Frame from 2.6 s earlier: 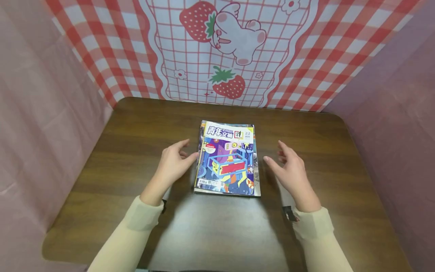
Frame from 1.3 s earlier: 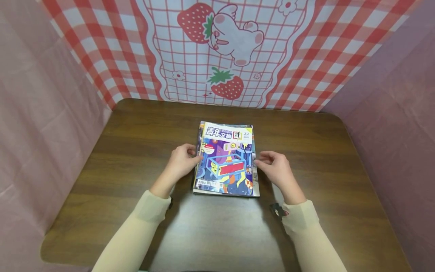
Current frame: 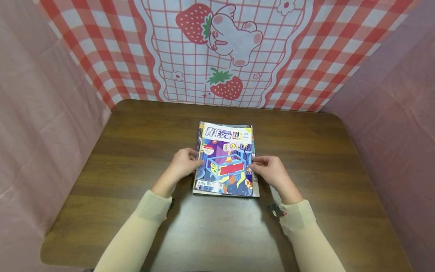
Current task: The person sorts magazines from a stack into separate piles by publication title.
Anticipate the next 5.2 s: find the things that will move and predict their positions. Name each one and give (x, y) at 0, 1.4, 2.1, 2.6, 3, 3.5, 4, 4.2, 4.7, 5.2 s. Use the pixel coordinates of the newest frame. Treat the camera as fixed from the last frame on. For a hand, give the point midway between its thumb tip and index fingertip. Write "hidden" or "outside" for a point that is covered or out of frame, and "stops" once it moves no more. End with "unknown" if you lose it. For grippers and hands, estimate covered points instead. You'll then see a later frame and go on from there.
purple illustrated magazine with white title band: (226, 159) (227, 159) (227, 157) (229, 154) (232, 152) (235, 152) (242, 152) (247, 151) (256, 151) (267, 151)
left hand: (205, 158) (207, 159) (209, 160) (210, 157) (212, 157) (216, 157) (222, 157) (227, 156) (237, 155) (248, 153)
right hand: (255, 162) (255, 162) (255, 163) (256, 162) (259, 162) (263, 159) (269, 158) (273, 157) (283, 157) (294, 156)

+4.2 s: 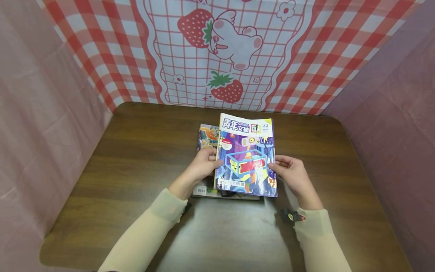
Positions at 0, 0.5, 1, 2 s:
purple illustrated magazine with white title band: (247, 153) (256, 153) (267, 153) (285, 153)
left hand: (227, 158) (237, 157) (248, 155) (264, 153)
right hand: (273, 160) (283, 159) (293, 159) (311, 159)

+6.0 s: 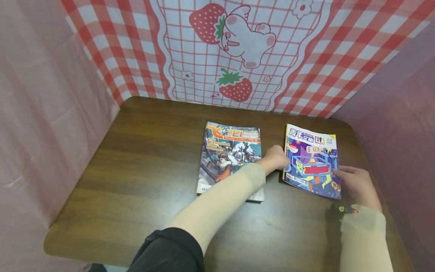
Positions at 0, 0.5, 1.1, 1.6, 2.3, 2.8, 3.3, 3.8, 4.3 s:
right hand: (339, 169) (342, 167) (336, 155) (325, 149) (307, 147) (294, 150) (284, 154) (278, 157) (274, 161)

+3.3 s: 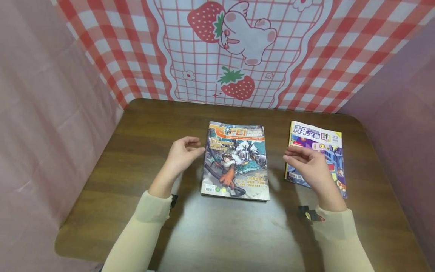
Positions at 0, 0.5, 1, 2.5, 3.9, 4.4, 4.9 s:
left hand: (206, 144) (206, 149) (207, 153) (213, 161) (216, 160) (217, 157) (218, 155)
right hand: (288, 152) (282, 156) (278, 159) (269, 165) stops

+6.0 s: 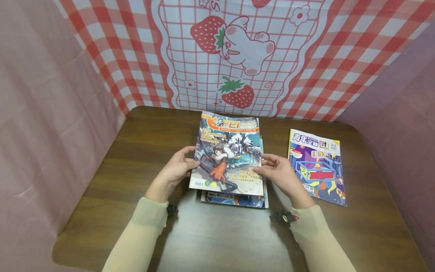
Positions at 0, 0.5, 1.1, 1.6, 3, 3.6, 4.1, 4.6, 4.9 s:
FEI fantasy magazine with orange title: (228, 152) (216, 147) (200, 142) (187, 139) (161, 135) stops
left hand: (204, 156) (192, 151) (177, 148) (164, 146) (142, 139) (138, 137) (138, 137) (135, 139) (133, 142)
right hand: (261, 161) (248, 154) (231, 148) (218, 145) (190, 140) (186, 140) (184, 141) stops

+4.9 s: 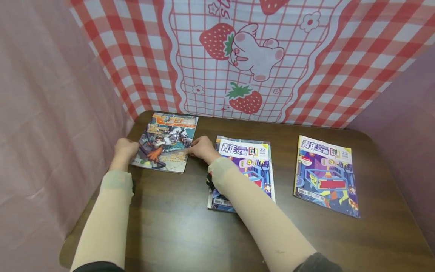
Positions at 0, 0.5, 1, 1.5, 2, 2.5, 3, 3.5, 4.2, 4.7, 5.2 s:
left hand: (141, 146) (147, 141) (165, 132) (176, 131) (185, 137) (195, 144) (203, 150) (210, 157) (216, 162) (219, 165) (221, 168)
right hand: (193, 148) (193, 143) (199, 136) (214, 132) (232, 134) (254, 144) (271, 153) (279, 160) (278, 167) (278, 169) (278, 171)

